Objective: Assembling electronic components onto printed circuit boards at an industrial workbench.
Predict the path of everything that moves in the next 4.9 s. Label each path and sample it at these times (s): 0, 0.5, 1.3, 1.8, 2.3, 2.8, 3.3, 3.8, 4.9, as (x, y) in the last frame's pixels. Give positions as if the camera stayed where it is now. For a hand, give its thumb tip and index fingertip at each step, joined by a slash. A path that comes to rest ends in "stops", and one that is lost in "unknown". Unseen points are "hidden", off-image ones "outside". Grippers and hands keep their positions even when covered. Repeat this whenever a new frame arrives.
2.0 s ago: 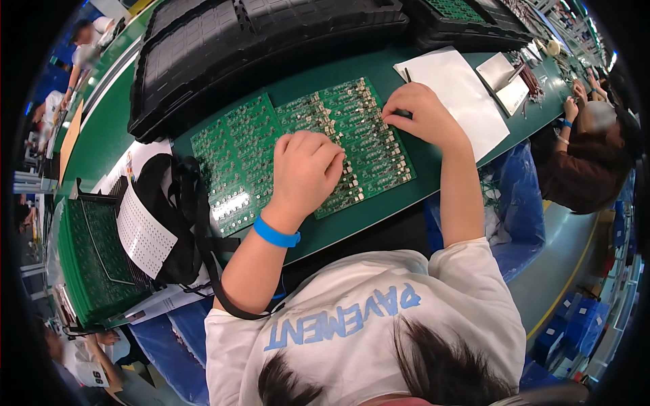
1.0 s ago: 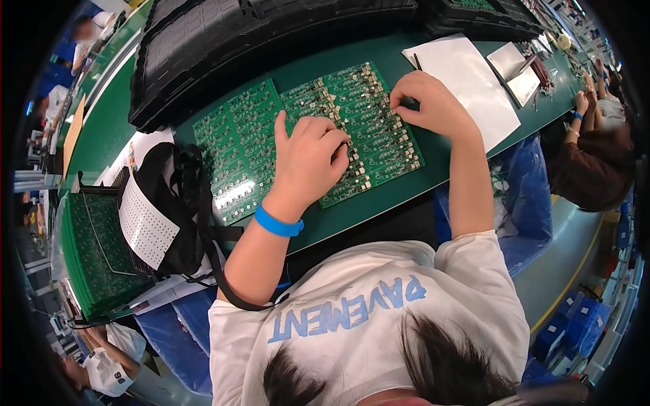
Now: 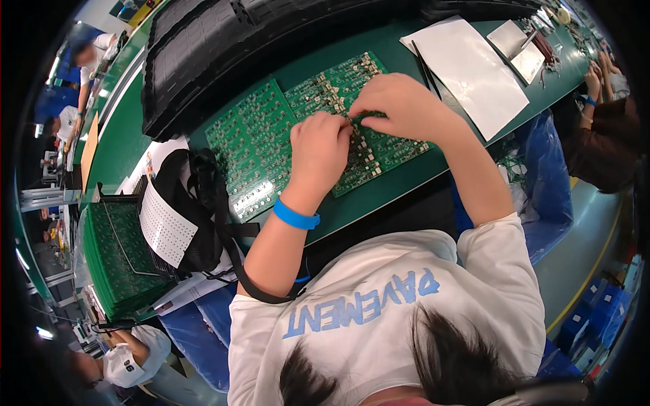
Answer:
left hand: (356, 130)/(354, 127) (350, 131)/(348, 124) (351, 124)/(350, 120) (350, 122)/(348, 119) (351, 122)/(350, 119) (352, 122)/(350, 122) (347, 121)/(349, 116) (342, 122)/(348, 115) (344, 126)/(345, 122)
right hand: (375, 117)/(369, 110) (369, 123)/(367, 117) (377, 117)/(373, 117) (369, 114)/(364, 110) (368, 112)/(363, 107) (362, 110)/(362, 104) (368, 111)/(367, 107) (370, 118)/(370, 111) (378, 125)/(377, 119)

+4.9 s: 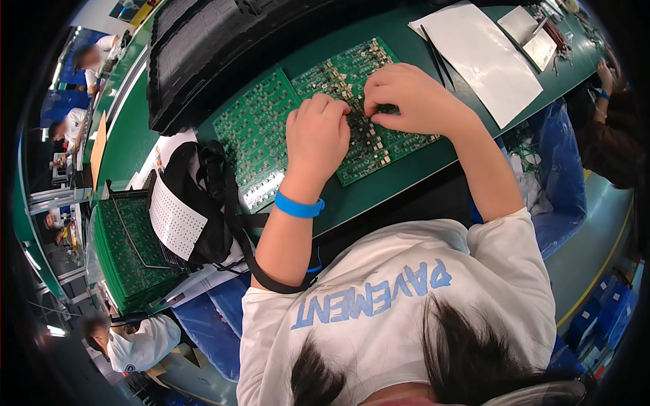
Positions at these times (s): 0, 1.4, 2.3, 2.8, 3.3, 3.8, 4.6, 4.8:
left hand: (351, 116)/(352, 112) (367, 128)/(365, 125) (362, 122)/(360, 115) (369, 134)/(366, 127) (370, 133)/(373, 126) (367, 129)/(368, 123) (373, 140)/(371, 134) (372, 141)/(371, 134)
right hand: (386, 114)/(385, 108) (388, 122)/(385, 117) (386, 112)/(383, 107) (384, 126)/(384, 121) (393, 118)/(387, 113) (394, 131)/(393, 125) (398, 129)/(393, 126) (399, 129)/(395, 127)

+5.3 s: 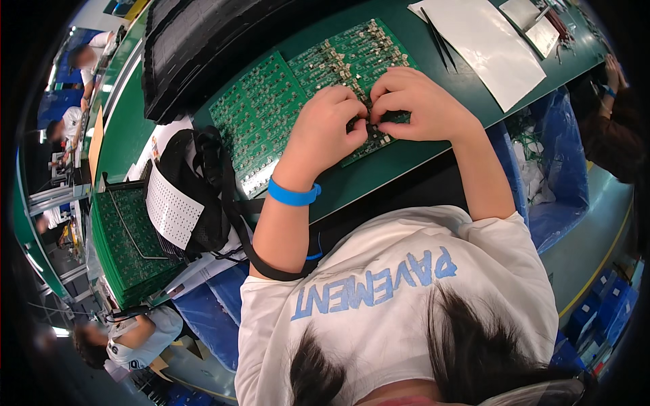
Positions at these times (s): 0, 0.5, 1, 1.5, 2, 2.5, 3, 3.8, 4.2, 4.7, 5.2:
left hand: (369, 122)/(370, 113) (373, 124)/(369, 117) (369, 114)/(367, 106) (374, 129)/(374, 121) (374, 124)/(373, 118) (375, 125)/(374, 118) (376, 123)/(374, 118) (371, 128)/(375, 120) (375, 131)/(372, 128) stops
right hand: (393, 123)/(392, 117) (392, 123)/(390, 116) (395, 126)/(393, 118) (394, 124)/(391, 118) (400, 102)/(394, 97) (396, 111)/(397, 107) (398, 121)/(400, 114) (401, 122)/(401, 117) (401, 123)/(400, 118) (399, 122)/(399, 116) (396, 119)/(395, 114)

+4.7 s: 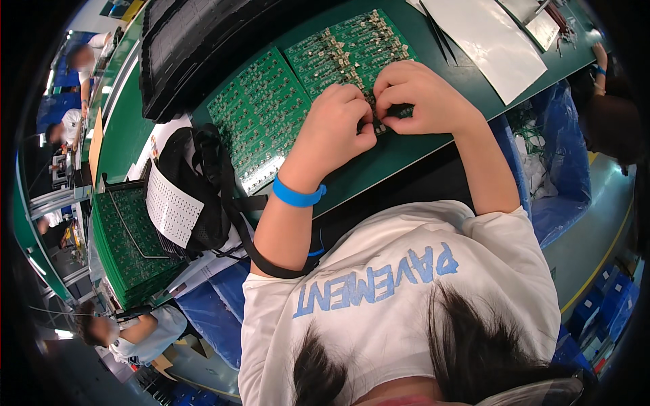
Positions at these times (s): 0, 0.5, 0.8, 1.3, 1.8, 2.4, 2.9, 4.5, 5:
left hand: (373, 127)/(372, 121) (375, 127)/(373, 119) (373, 122)/(371, 115) (373, 117)/(371, 112) (379, 130)/(376, 126) (379, 130)/(378, 124) (377, 130)/(377, 121) (383, 128)/(382, 129) (353, 106)/(350, 103)
right hand: (399, 115)/(399, 110) (396, 112)/(395, 107) (400, 115)/(396, 113) (400, 116)/(396, 112) (398, 112)/(395, 106) (401, 123)/(399, 114) (399, 128)/(398, 119) outside (448, 114)/(449, 101)

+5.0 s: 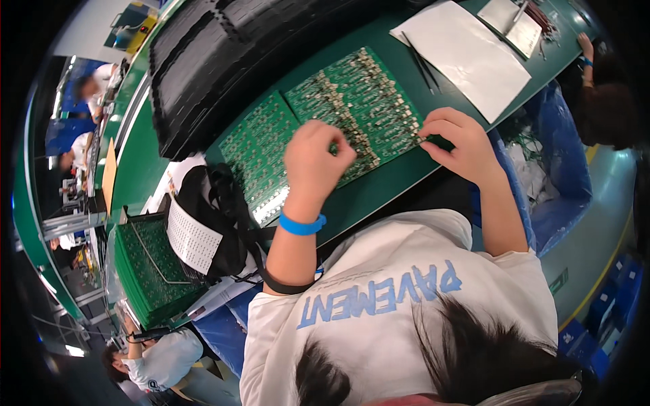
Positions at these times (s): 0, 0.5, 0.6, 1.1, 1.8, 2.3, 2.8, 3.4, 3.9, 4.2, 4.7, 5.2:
left hand: (350, 144)/(347, 143) (394, 152)/(401, 140) (404, 150)/(410, 138) (413, 139)/(412, 134) (415, 139)/(415, 133) (413, 139)/(412, 135) (415, 137)/(413, 132) (414, 135)/(414, 128) (415, 138)/(412, 134) (413, 134)/(411, 130) stops
right hand: (436, 143)/(435, 131) (435, 141)/(436, 132) (434, 143)/(434, 135) (431, 141)/(430, 136) (429, 130)/(426, 122) (425, 126)/(423, 120) (422, 120)/(423, 114) (434, 130)/(432, 123) stops

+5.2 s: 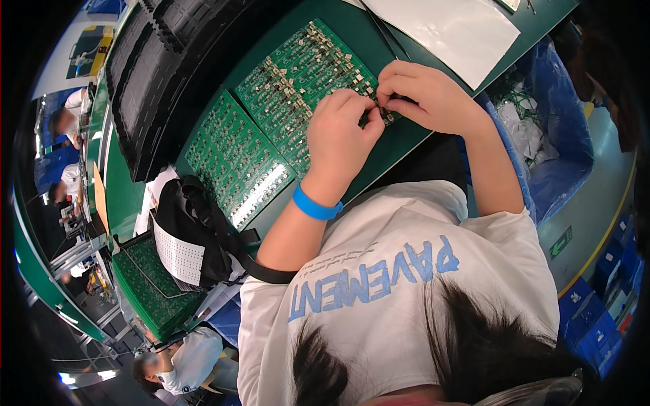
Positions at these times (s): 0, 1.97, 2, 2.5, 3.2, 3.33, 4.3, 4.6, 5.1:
left hand: (379, 108)/(377, 105) (372, 102)/(371, 94) (373, 102)/(371, 95) (369, 103)/(366, 98) (370, 98)/(366, 89) (369, 99)/(367, 91) (370, 97)/(370, 95) stops
right hand: (402, 104)/(399, 100) (395, 93)/(390, 87) (395, 92)/(389, 86) (382, 89)/(377, 81) (378, 88)/(377, 79) (378, 88)/(377, 80) (382, 79)/(379, 73) (379, 79)/(379, 73) (379, 75)/(371, 67)

